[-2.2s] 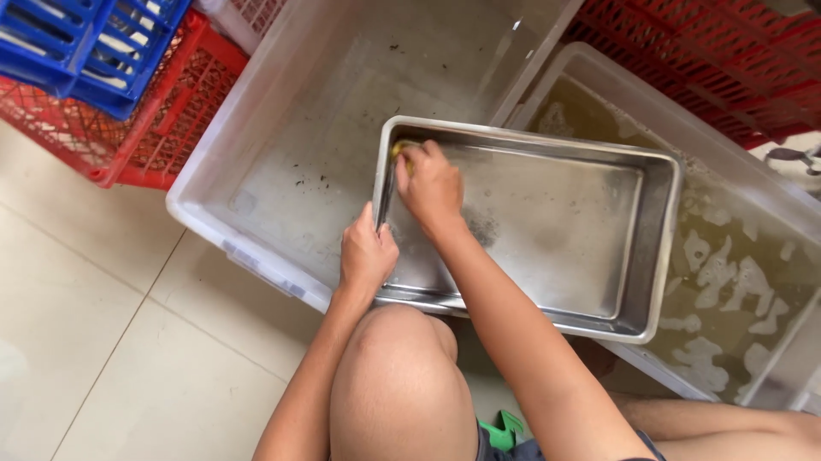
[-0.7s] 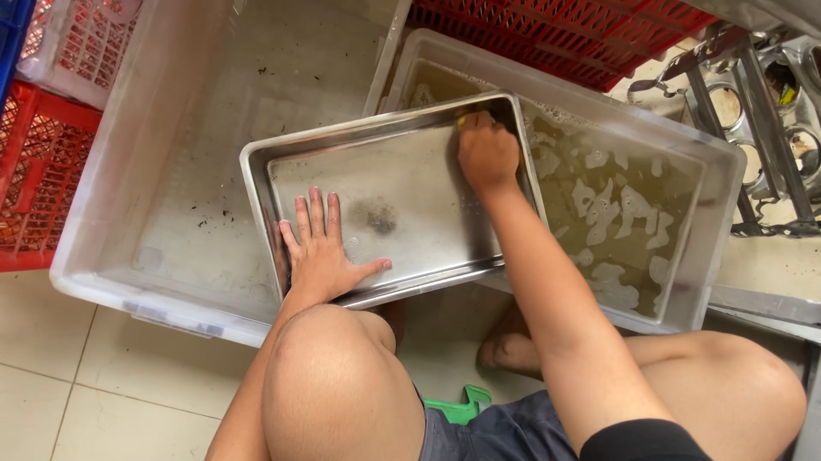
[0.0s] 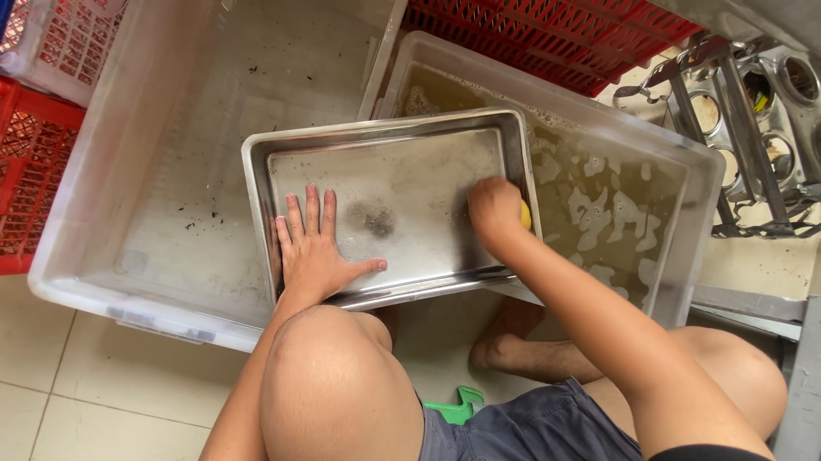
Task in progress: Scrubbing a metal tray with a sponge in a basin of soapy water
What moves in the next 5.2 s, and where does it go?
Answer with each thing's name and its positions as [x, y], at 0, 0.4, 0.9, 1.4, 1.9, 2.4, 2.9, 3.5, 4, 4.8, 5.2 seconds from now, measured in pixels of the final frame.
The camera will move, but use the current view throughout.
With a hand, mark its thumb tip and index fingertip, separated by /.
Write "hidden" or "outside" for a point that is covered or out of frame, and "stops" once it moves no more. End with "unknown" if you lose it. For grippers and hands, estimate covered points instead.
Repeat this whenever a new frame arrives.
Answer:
yellow sponge: [523, 214] [538, 198] [445, 137] [432, 161] [422, 173] [382, 190] [363, 195] [347, 205] [472, 163] [474, 162] [479, 251]
right hand: [482, 198]/[486, 201] [488, 176]/[489, 182] [443, 143]/[447, 142] [432, 162]/[434, 156] [424, 168]/[429, 148] [385, 189]/[380, 173] [365, 198]/[355, 182] [351, 214]/[344, 201] [480, 158]/[481, 140] [483, 154]/[491, 155] [495, 225]/[502, 225]

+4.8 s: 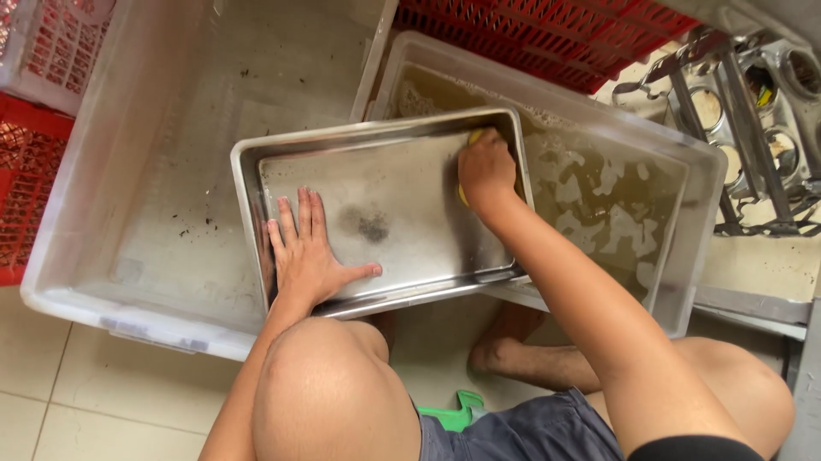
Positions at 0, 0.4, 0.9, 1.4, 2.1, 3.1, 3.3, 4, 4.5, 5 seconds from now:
rectangular stainless steel tray: [382, 211] [383, 214] [382, 204] [382, 204] [384, 216] [394, 203] [392, 205] [396, 212] [395, 208] [402, 220]
yellow sponge: [468, 164] [475, 254] [451, 155] [447, 162] [489, 229] [318, 120] [381, 129] [347, 140] [375, 136] [341, 144]
left hand: [384, 275]/[314, 193] [382, 272]/[314, 192] [381, 272]/[315, 193] [384, 270]/[317, 192] [379, 273]/[323, 190] [372, 268]/[322, 189] [371, 270]/[322, 188] [370, 273]/[331, 189] stops
right hand: [477, 155]/[486, 156] [491, 227]/[498, 228] [463, 137]/[465, 121] [466, 145]/[468, 123] [498, 225]/[492, 206] [334, 146]/[306, 120] [390, 133]/[381, 103] [346, 142]/[345, 123] [372, 135]/[368, 120] [337, 138]/[339, 118]

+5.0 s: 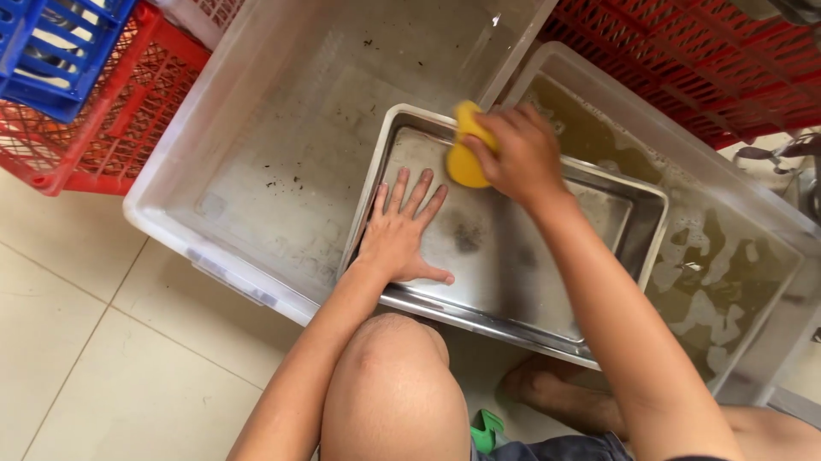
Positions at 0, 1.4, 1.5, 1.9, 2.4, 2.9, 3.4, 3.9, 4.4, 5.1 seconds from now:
rectangular stainless steel tray: [504, 238] [532, 273] [534, 275] [537, 265] [539, 268] [538, 268] [538, 267] [540, 260] stops
yellow sponge: [468, 146] [515, 209] [476, 186] [413, 210] [479, 160] [496, 148] [494, 146] [457, 178] [495, 237] [557, 243]
left hand: [450, 284]/[446, 188] [399, 180]/[402, 200] [400, 181]/[402, 200] [405, 177]/[403, 201] [429, 195]/[411, 205] [421, 197]/[410, 205] [419, 197]/[412, 205] [418, 198]/[411, 205] [425, 196]/[418, 203] [424, 197]/[418, 202]
right hand: [466, 139]/[476, 120] [527, 194]/[538, 186] [493, 172]/[503, 162] [414, 223]/[404, 211] [477, 160]/[499, 138] [479, 181]/[503, 136] [486, 176]/[501, 135] [461, 197]/[461, 168] [494, 261]/[500, 229] [559, 268]/[557, 241]

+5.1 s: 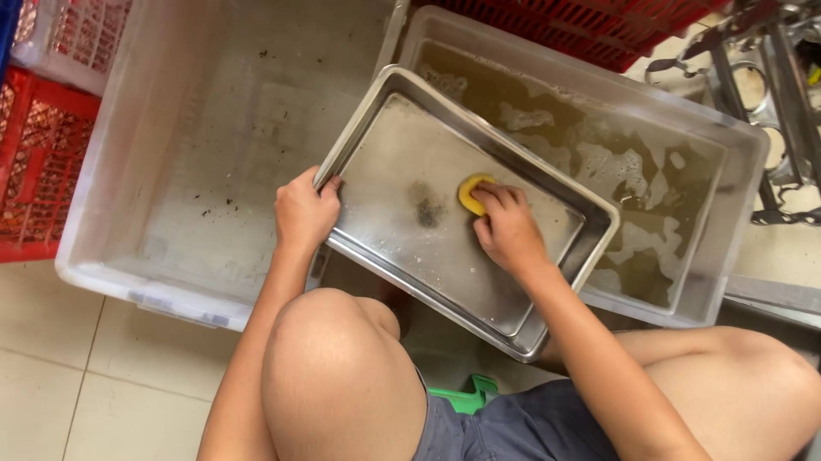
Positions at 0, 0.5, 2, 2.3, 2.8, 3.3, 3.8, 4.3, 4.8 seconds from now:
rectangular stainless steel tray: [462, 213] [450, 172] [465, 175] [470, 178] [474, 176] [477, 170] [470, 176] [472, 179] [483, 186]
yellow sponge: [475, 193] [613, 217] [550, 179] [458, 191] [411, 185] [358, 167] [382, 104] [398, 228] [474, 267]
left hand: [333, 183]/[330, 189] [332, 196]/[330, 203] [337, 191]/[332, 196] [339, 190]/[336, 193] [336, 186]/[335, 193] [338, 166]/[332, 194] [337, 168]/[331, 194] [341, 169]/[333, 193] [341, 177]/[339, 191]
right hand: [484, 217]/[473, 192] [615, 219]/[624, 205] [544, 168]/[549, 176] [463, 216]/[467, 174] [413, 213]/[396, 179] [358, 195]/[345, 160] [380, 127]/[377, 94] [411, 239]/[394, 231] [497, 289]/[482, 274]

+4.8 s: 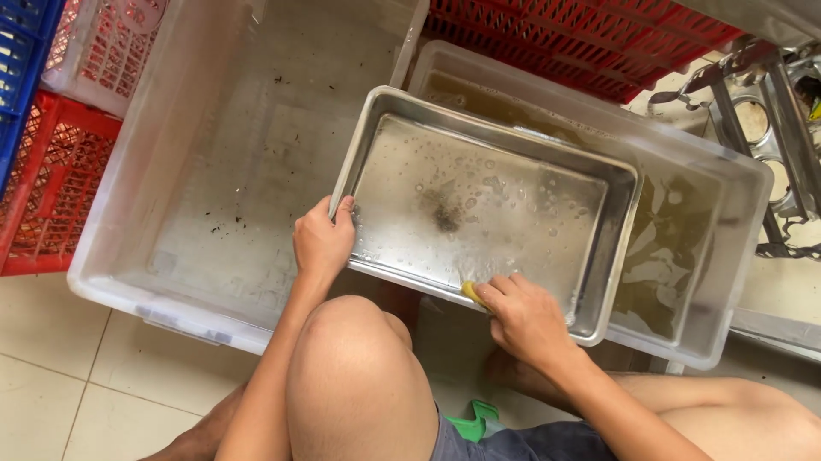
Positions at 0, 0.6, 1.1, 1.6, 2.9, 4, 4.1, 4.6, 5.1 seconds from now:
rectangular stainless steel tray: [485, 214] [518, 197] [535, 197] [514, 195] [501, 168] [472, 167] [475, 167] [495, 197] [472, 200]
yellow sponge: [475, 293] [605, 217] [627, 173] [594, 161] [418, 195] [632, 133] [676, 130] [702, 178] [679, 205]
left hand: [347, 202]/[345, 215] [321, 134]/[354, 110] [342, 125]/[373, 158] [309, 139]/[359, 156] [309, 147]/[320, 194] [295, 146]/[291, 189] [301, 144]/[295, 188] [300, 123]/[312, 167] [565, 181]/[519, 182]
right hand: [498, 317]/[483, 301] [582, 247]/[591, 244] [594, 181]/[638, 203] [565, 176]/[564, 183] [384, 218]/[376, 209] [622, 125]/[625, 126] [675, 121]/[679, 120] [711, 153]/[685, 154] [683, 187]/[674, 182]

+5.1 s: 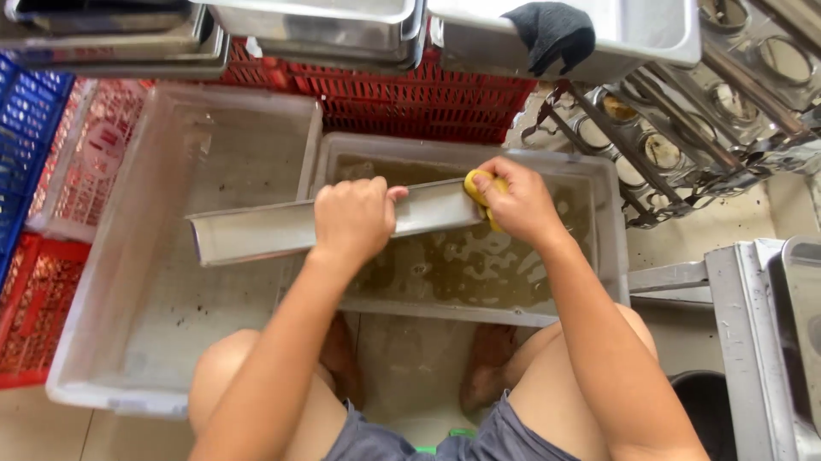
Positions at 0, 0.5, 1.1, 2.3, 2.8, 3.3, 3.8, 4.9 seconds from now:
rectangular stainless steel tray: [341, 223] [316, 219] [313, 215] [412, 198] [463, 203] [430, 200] [418, 198] [412, 192]
yellow sponge: [482, 192] [440, 193] [467, 168] [498, 188] [438, 210] [393, 217] [359, 214] [362, 205]
left hand: [399, 195]/[374, 204] [377, 181]/[348, 200] [366, 176]/[339, 196] [334, 173]/[350, 216] [378, 185]/[373, 235] [354, 196]/[354, 231] [341, 203]/[343, 241] [336, 191]/[338, 224]
right hand: [477, 180]/[474, 178] [431, 201]/[432, 189] [459, 163]/[462, 167] [487, 151]/[487, 145] [424, 191]/[432, 187] [384, 225]/[386, 214] [364, 225]/[361, 217] [362, 216]/[360, 209]

